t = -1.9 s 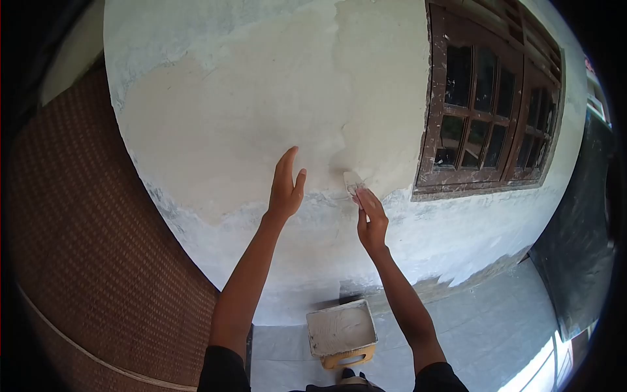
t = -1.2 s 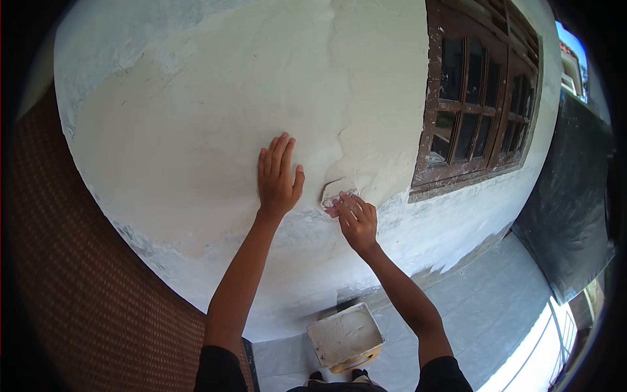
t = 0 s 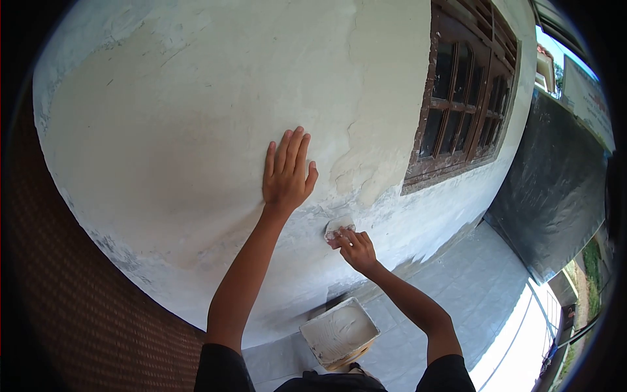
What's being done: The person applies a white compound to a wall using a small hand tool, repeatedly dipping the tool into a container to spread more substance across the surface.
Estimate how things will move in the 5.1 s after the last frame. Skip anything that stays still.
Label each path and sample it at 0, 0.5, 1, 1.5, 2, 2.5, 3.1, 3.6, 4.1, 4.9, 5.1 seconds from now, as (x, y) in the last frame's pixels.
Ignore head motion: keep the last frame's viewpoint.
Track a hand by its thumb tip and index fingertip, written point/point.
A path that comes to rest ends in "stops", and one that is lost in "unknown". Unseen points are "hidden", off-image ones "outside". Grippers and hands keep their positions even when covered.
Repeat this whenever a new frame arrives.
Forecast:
small red plaster scraper: (340, 231) (361, 193) (400, 162) (406, 158) (409, 164) (416, 170) (390, 173) (350, 187) (394, 157) (376, 185) (385, 182)
right hand: (346, 244)/(341, 238) (364, 197)/(371, 185) (398, 164)/(403, 159) (406, 160)/(412, 157) (414, 166)/(418, 164) (421, 171)/(426, 173) (391, 175)/(398, 169) (355, 190)/(360, 176) (397, 157)/(404, 153) (380, 187)/(386, 180) (388, 183)/(396, 178)

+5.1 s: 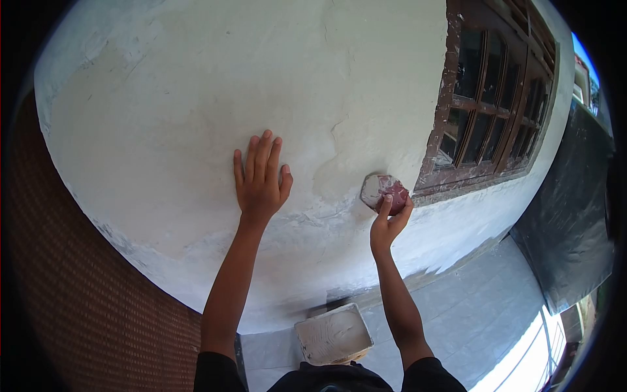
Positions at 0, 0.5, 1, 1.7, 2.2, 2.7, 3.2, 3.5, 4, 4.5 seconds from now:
small red plaster scraper: (384, 194) (374, 194) (340, 207) (350, 198) (372, 189) (405, 186) (394, 172) (360, 190) (433, 170) (371, 241)
right hand: (387, 196)/(400, 190) (376, 198)/(388, 190) (346, 211)/(353, 198) (354, 205)/(366, 191) (378, 193)/(389, 184) (411, 189)/(416, 184) (398, 175)/(408, 168) (366, 194)/(377, 180) (441, 174)/(443, 170) (382, 241)/(382, 232)

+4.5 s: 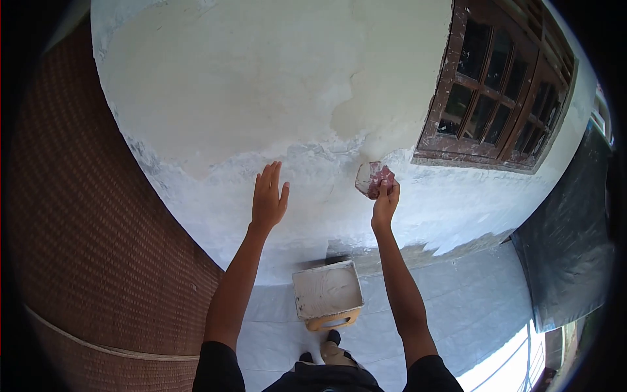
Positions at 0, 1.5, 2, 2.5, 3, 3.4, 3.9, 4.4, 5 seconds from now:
small red plaster scraper: (374, 180) (316, 305) (305, 306) (303, 310) (303, 310) (302, 310) (312, 282) (355, 210) (365, 152)
left hand: (285, 185)/(279, 163) (296, 326)/(292, 321) (296, 326)/(292, 321) (295, 326)/(291, 322) (292, 331)/(289, 326) (289, 332)/(286, 328) (286, 314)/(282, 308) (281, 227)/(278, 215) (321, 114)/(318, 88)
right hand: (384, 181)/(385, 175) (321, 302)/(318, 298) (309, 305)/(305, 301) (308, 307)/(303, 305) (308, 306)/(304, 303) (305, 305)/(303, 302) (319, 281)/(319, 277) (362, 218)/(364, 212) (369, 169)/(366, 156)

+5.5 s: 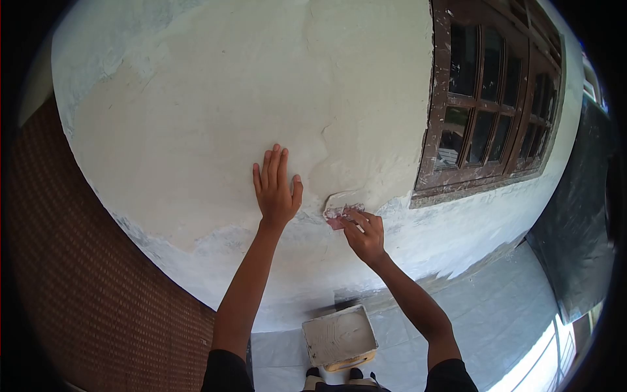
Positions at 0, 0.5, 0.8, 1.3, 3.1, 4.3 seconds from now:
small red plaster scraper: (343, 211) (339, 215) (337, 219) (333, 240) (361, 209) (358, 197)
right hand: (351, 225)/(344, 220) (344, 228)/(338, 218) (341, 232)/(335, 220) (333, 250)/(330, 240) (367, 207)/(376, 202) (363, 199)/(373, 191)

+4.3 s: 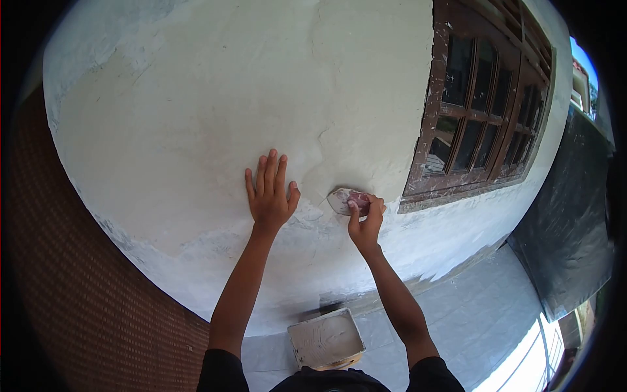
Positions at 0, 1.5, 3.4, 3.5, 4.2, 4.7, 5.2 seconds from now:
small red plaster scraper: (350, 202) (407, 193) (389, 215) (356, 223) (390, 219) (331, 232) (363, 204)
right hand: (355, 204)/(364, 197) (404, 193)/(409, 192) (388, 217)/(394, 216) (363, 224)/(372, 219) (388, 222)/(394, 220) (339, 230)/(346, 222) (374, 203)/(384, 196)

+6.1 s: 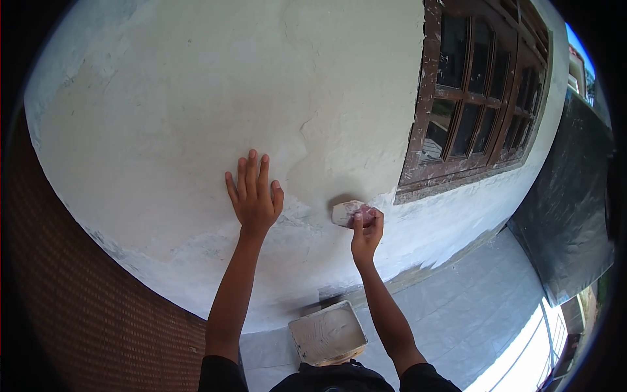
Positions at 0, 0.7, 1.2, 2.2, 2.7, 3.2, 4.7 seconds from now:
small red plaster scraper: (355, 215) (383, 209) (384, 206) (332, 221) (341, 218) (355, 204) (340, 210)
right hand: (361, 215)/(369, 209) (382, 211)/(387, 207) (383, 208)/(388, 204) (346, 215)/(354, 206) (350, 219)/(358, 210) (351, 207)/(362, 200) (348, 212)/(355, 203)

